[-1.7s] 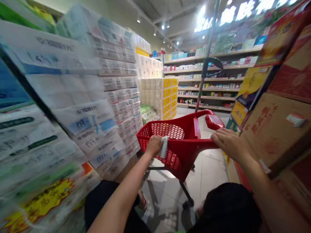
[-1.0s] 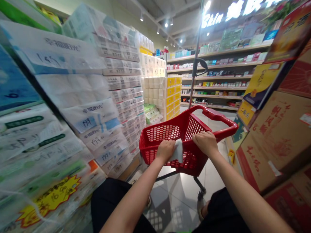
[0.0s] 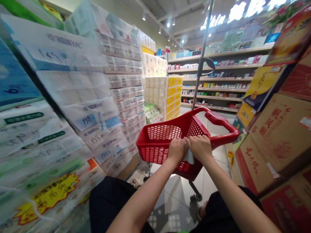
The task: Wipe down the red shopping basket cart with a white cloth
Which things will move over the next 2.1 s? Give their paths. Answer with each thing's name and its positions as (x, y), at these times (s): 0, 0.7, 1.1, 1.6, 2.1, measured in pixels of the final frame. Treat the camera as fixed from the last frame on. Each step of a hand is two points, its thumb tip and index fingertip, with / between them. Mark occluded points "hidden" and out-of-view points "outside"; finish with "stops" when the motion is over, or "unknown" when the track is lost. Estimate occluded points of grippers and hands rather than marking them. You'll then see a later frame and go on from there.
white cloth: (189, 154) (170, 153) (146, 154) (146, 155) (160, 153)
left hand: (187, 145)/(184, 143) (170, 148)/(168, 147) (145, 148)/(145, 148) (146, 147)/(145, 148) (161, 146)/(158, 146)

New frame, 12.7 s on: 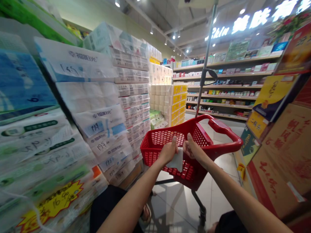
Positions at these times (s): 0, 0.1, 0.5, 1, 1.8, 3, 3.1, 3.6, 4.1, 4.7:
red shopping basket cart: (184, 150) (184, 150) (183, 150) (187, 149) (187, 149) (186, 151) (187, 151) (185, 155) (182, 156) (182, 158)
white cloth: (176, 159) (177, 159) (169, 159) (156, 163) (173, 164) (166, 182) (172, 184) (172, 195) (154, 172) (180, 201)
left hand: (174, 138)/(177, 151) (178, 139)/(179, 145) (175, 152)/(173, 153) (157, 153)/(156, 156) (188, 157)/(188, 153) (167, 172)/(164, 175) (173, 174)/(170, 176) (178, 189)/(175, 183) (161, 177)/(164, 172) (189, 195)/(182, 190)

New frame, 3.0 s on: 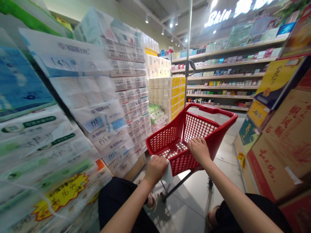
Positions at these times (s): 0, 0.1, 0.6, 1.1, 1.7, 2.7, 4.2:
red shopping basket cart: (186, 142) (187, 142) (184, 146) (182, 147) (182, 149) (186, 144) (180, 139)
white cloth: (167, 172) (172, 173) (173, 183) (155, 163) (181, 188) (177, 178) (207, 174)
left hand: (168, 163)/(165, 165) (174, 164)/(171, 166) (178, 177)/(175, 172) (162, 168)/(165, 163) (189, 182)/(183, 178) (177, 161)/(178, 155) (181, 151)/(183, 146)
right hand: (189, 142)/(190, 146) (184, 145)/(185, 150) (190, 153)/(194, 162) (188, 153)/(193, 160) (193, 154)/(197, 161) (173, 163)/(175, 149) (206, 166)/(209, 167)

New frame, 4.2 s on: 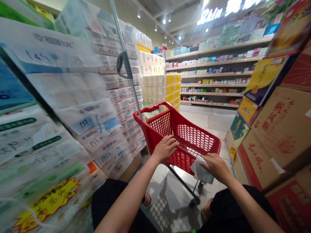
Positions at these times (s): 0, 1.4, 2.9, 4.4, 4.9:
white cloth: (202, 170) (207, 158) (187, 155) (176, 152) (165, 150)
left hand: (176, 148)/(178, 144) (168, 142)/(169, 140) (172, 144)/(171, 138) (171, 144)/(169, 137) (188, 151)/(187, 141)
right hand: (200, 162)/(203, 163) (206, 151)/(209, 151) (187, 150)/(191, 149) (187, 146)/(183, 138) (195, 145)/(197, 151)

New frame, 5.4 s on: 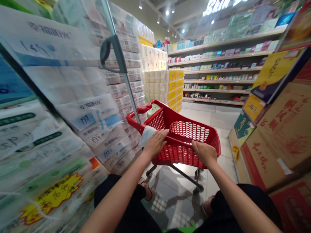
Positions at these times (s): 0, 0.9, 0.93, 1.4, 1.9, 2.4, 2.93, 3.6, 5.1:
red shopping basket cart: (173, 136) (174, 137) (174, 136) (176, 136) (174, 136) (175, 137) (175, 138) (177, 136) (178, 141)
white cloth: (148, 136) (187, 154) (186, 153) (148, 133) (180, 151) (181, 154) (154, 135) (179, 151) (226, 155)
left hand: (166, 141)/(170, 132) (184, 148)/(188, 143) (182, 147)/(186, 143) (146, 130)/(151, 125) (181, 147)/(179, 141) (182, 149)/(186, 145) (152, 133)/(156, 129) (181, 145)/(177, 142) (173, 139)/(168, 142)
right hand: (193, 142)/(196, 149) (193, 144)/(195, 150) (193, 144)/(196, 150) (192, 144)/(196, 151) (190, 146)/(194, 152) (191, 150)/(191, 144) (190, 149)/(193, 151) (190, 147)/(190, 142) (227, 153)/(220, 144)

